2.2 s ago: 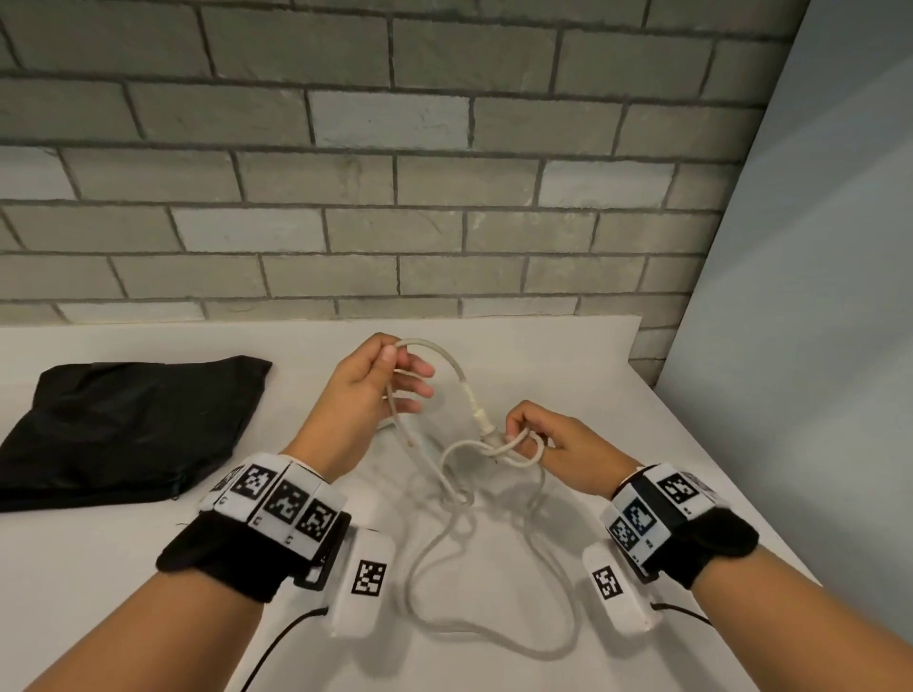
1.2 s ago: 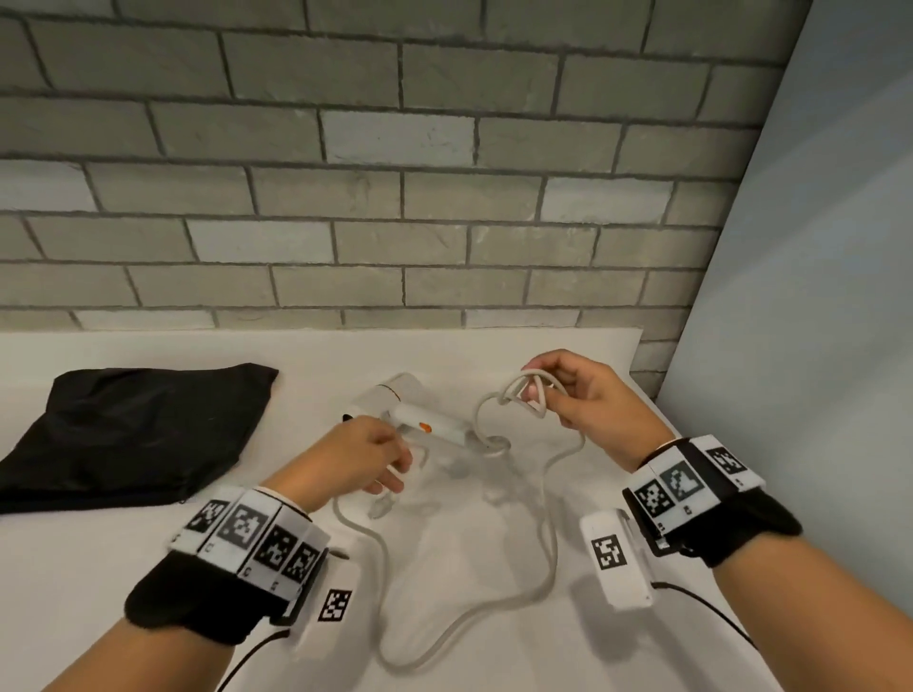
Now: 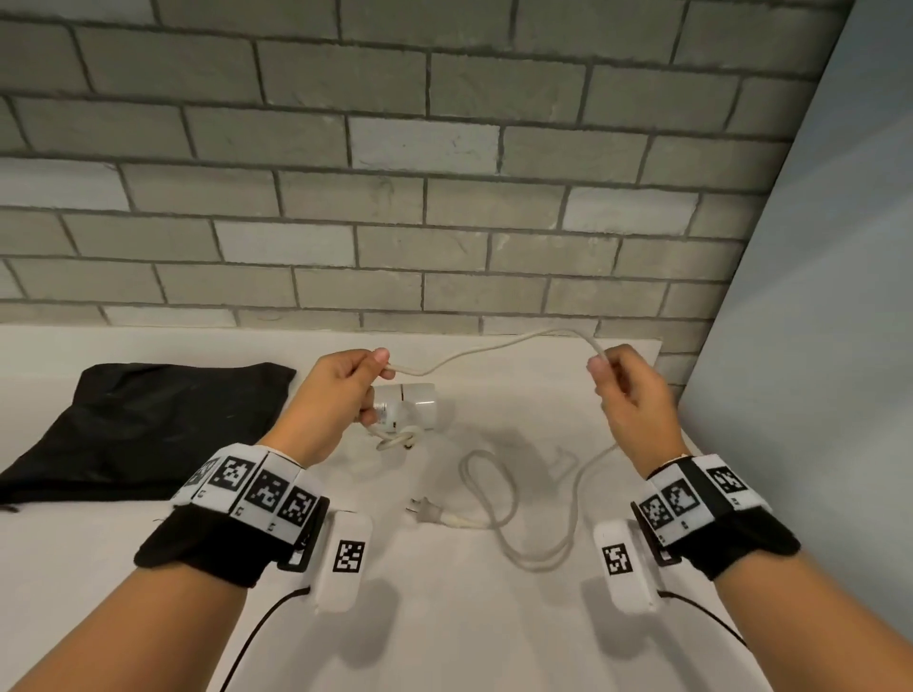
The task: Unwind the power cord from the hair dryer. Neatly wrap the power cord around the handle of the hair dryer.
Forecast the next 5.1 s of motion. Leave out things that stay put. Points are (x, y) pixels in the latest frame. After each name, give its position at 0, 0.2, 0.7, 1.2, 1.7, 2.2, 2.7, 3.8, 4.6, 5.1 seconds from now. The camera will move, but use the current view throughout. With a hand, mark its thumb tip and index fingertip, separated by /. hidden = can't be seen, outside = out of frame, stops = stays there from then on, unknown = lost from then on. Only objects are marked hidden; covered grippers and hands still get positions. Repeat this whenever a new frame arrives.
white hair dryer with power cord: (407, 408) (397, 414) (407, 413) (416, 442) (422, 449) (440, 468) (460, 486) stops
left hand: (384, 349)/(393, 377) (379, 333)/(376, 366) (413, 345)/(411, 374) (396, 386)/(407, 382) (454, 349)/(447, 349) (446, 349)/(440, 376) (439, 340)/(460, 360) (451, 320)/(459, 350) (464, 308)/(457, 338) (403, 318)/(413, 349)
right hand: (594, 357)/(593, 377) (506, 471)/(523, 481) (518, 392)/(526, 372) (460, 433)/(454, 396) (459, 381)/(473, 387) (465, 400)/(461, 420) (595, 365)/(574, 390) (577, 308)/(562, 318) (505, 347)/(481, 316) (631, 298)/(615, 319)

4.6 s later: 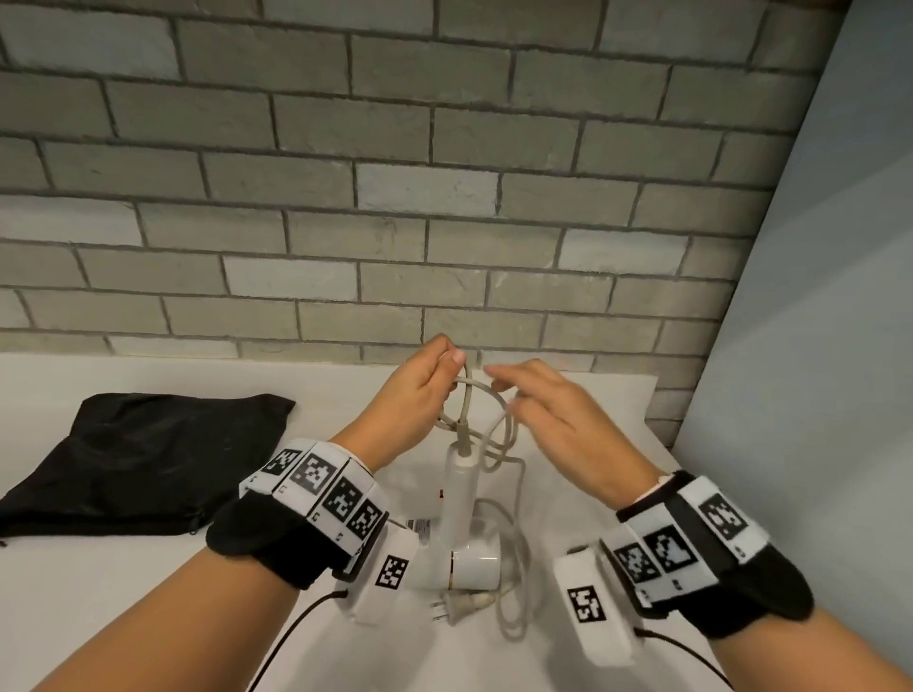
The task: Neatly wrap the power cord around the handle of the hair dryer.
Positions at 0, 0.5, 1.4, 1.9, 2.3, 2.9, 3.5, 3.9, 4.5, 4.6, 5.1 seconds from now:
white hair dryer with power cord: (456, 531) (451, 526) (439, 525) (441, 535) (447, 533) (415, 507) (418, 520) (404, 517) (396, 522) (391, 525) (410, 523)
left hand: (463, 348)/(455, 377) (403, 355)/(412, 386) (430, 341)/(431, 369) (421, 356)/(435, 376) (447, 362)/(456, 382) (359, 343)/(359, 363) (424, 332)/(413, 373) (384, 332)/(373, 367) (401, 362)/(371, 360) (406, 366)/(384, 359) (397, 391)/(381, 376)
right hand: (502, 387)/(479, 355) (623, 340)/(609, 359) (504, 455)/(452, 455) (425, 457)/(465, 485) (423, 465)/(458, 486) (670, 315)/(664, 321) (420, 454)/(430, 428) (606, 299)/(601, 311) (611, 376)/(602, 372) (579, 416)/(601, 379) (485, 484)/(473, 494)

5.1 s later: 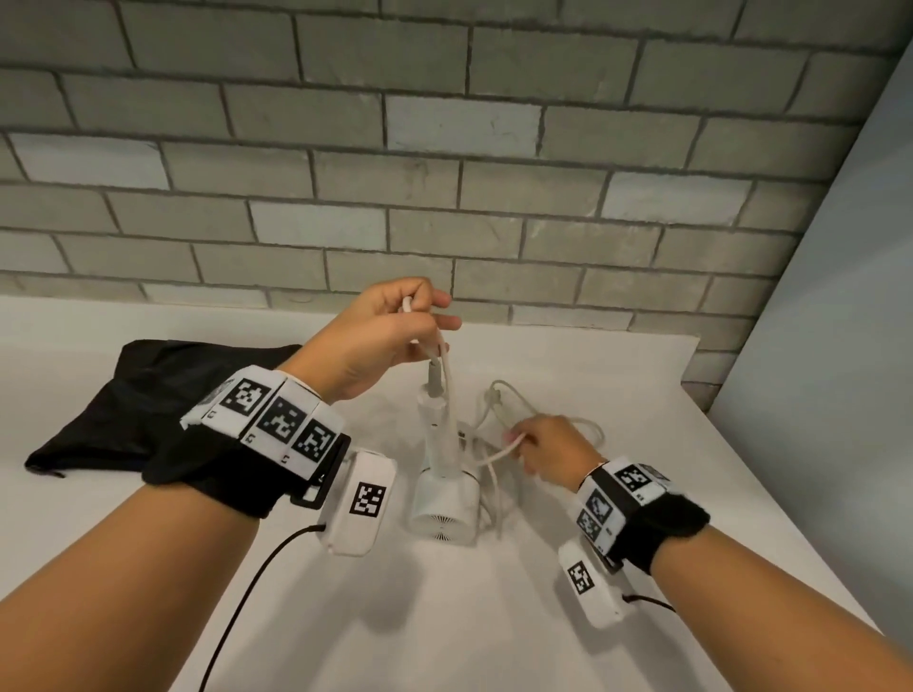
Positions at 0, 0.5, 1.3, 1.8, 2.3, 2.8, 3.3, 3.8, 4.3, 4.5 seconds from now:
white hair dryer with power cord: (444, 474) (476, 476) (463, 545) (427, 488) (442, 504) (444, 530) (419, 503) (438, 513) (436, 527) (413, 506)
left hand: (434, 340)/(419, 323) (464, 288)/(491, 307) (461, 282)/(500, 241) (410, 243)/(463, 222) (487, 296)/(497, 358) (449, 297)/(510, 297) (419, 280)/(438, 304) (500, 324)/(526, 363) (428, 261)/(426, 313) (435, 274)/(459, 305)
right hand: (517, 439)/(505, 449) (540, 372)/(527, 332) (502, 378)/(481, 388) (492, 436)/(489, 439) (513, 259)/(545, 267) (467, 350)/(436, 325) (482, 426)/(480, 428) (512, 269)/(538, 290) (430, 454)/(430, 437) (472, 422)/(489, 434)

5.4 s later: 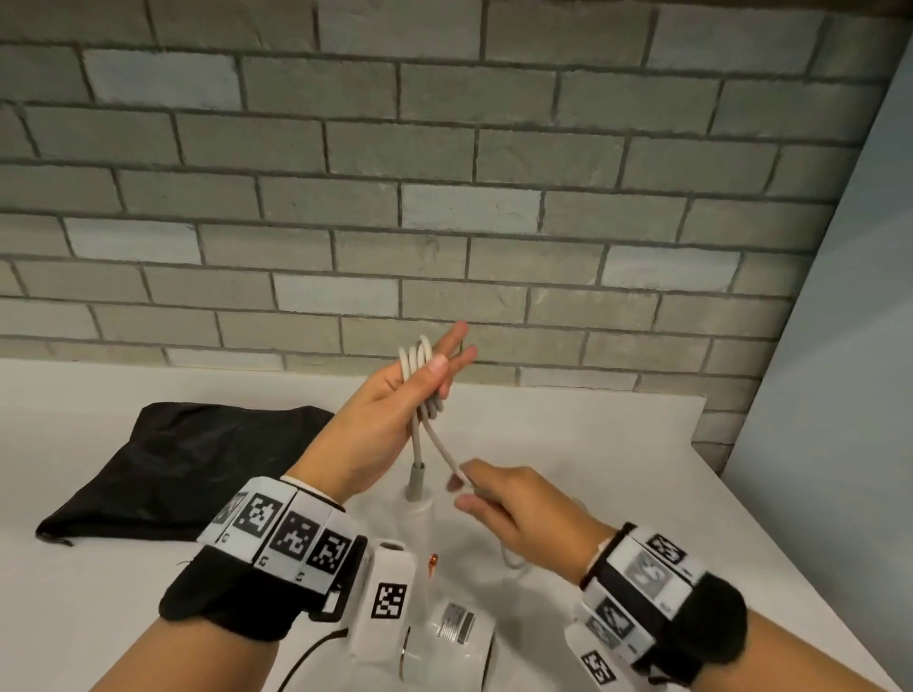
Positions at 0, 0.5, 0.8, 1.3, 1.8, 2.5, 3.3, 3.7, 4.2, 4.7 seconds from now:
white hair dryer with power cord: (435, 606) (448, 618) (446, 621) (463, 617) (463, 574) (473, 591) (443, 593) (420, 577) (424, 579) (442, 604)
left hand: (449, 353)/(449, 402) (508, 390)/(474, 445) (489, 386)/(495, 419) (486, 376)/(494, 403) (484, 367)/(499, 397) (474, 362)/(489, 385) (430, 353)/(438, 380) (425, 360)/(432, 382) (427, 356)/(441, 374) (450, 361)/(464, 380)
right hand: (452, 494)/(446, 487) (492, 396)/(477, 338) (487, 381)/(499, 419) (511, 409)/(498, 414) (508, 402)/(496, 398) (530, 423)/(525, 425) (623, 453)/(622, 465) (593, 494)/(600, 476) (601, 458)/(596, 480) (519, 400)/(512, 418)

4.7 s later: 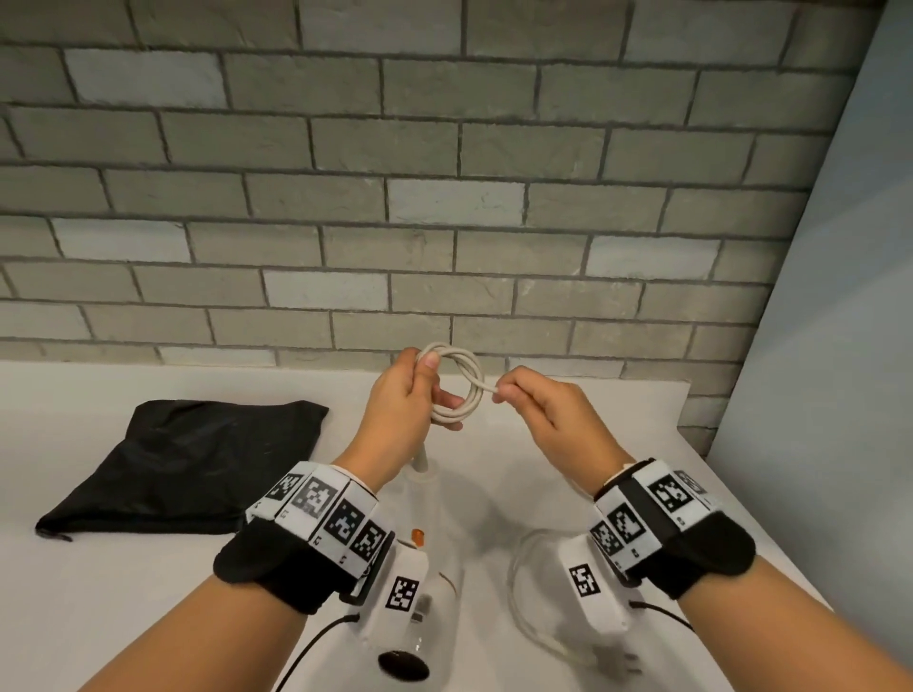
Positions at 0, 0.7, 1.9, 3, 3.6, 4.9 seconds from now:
white hair dryer with power cord: (431, 578) (451, 557) (456, 568) (449, 573) (452, 571) (461, 556)
left hand: (435, 349)/(449, 367) (466, 363)/(478, 377) (478, 367)/(492, 378) (425, 347)/(433, 356) (428, 350)/(439, 359) (457, 358)/(474, 373)
right hand: (501, 385)/(496, 402) (493, 392)/(493, 366) (500, 380)/(499, 379) (559, 434)/(534, 450) (558, 457)/(567, 433) (500, 497)/(491, 515)

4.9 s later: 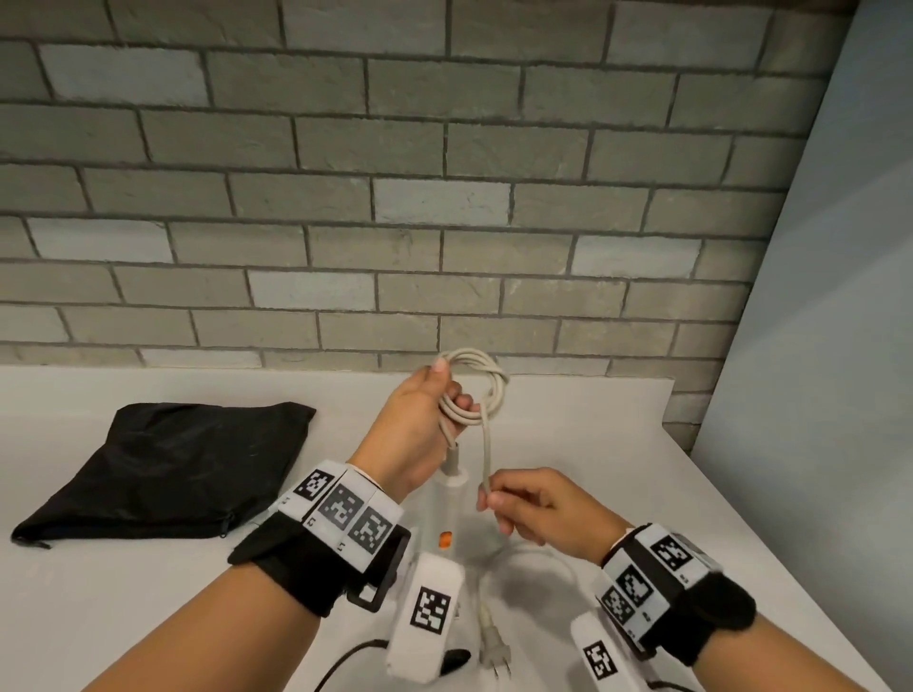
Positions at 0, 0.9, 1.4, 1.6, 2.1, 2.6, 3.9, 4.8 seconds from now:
white hair dryer with power cord: (448, 554) (475, 575) (480, 573) (472, 579) (462, 566) (426, 562) (415, 560) (418, 539)
left hand: (443, 356)/(459, 371) (480, 366)/(489, 367) (495, 359)/(499, 398) (514, 417)/(523, 406) (480, 409)/(502, 393) (513, 423)/(524, 393) (440, 366)/(433, 380) (455, 372)/(448, 388)
right hand: (487, 495)/(478, 512) (495, 391)/(492, 400) (506, 386)/(506, 383) (513, 398)/(522, 399) (507, 419)/(523, 437) (537, 400)/(547, 431) (610, 348)/(579, 316) (650, 320)/(623, 334)

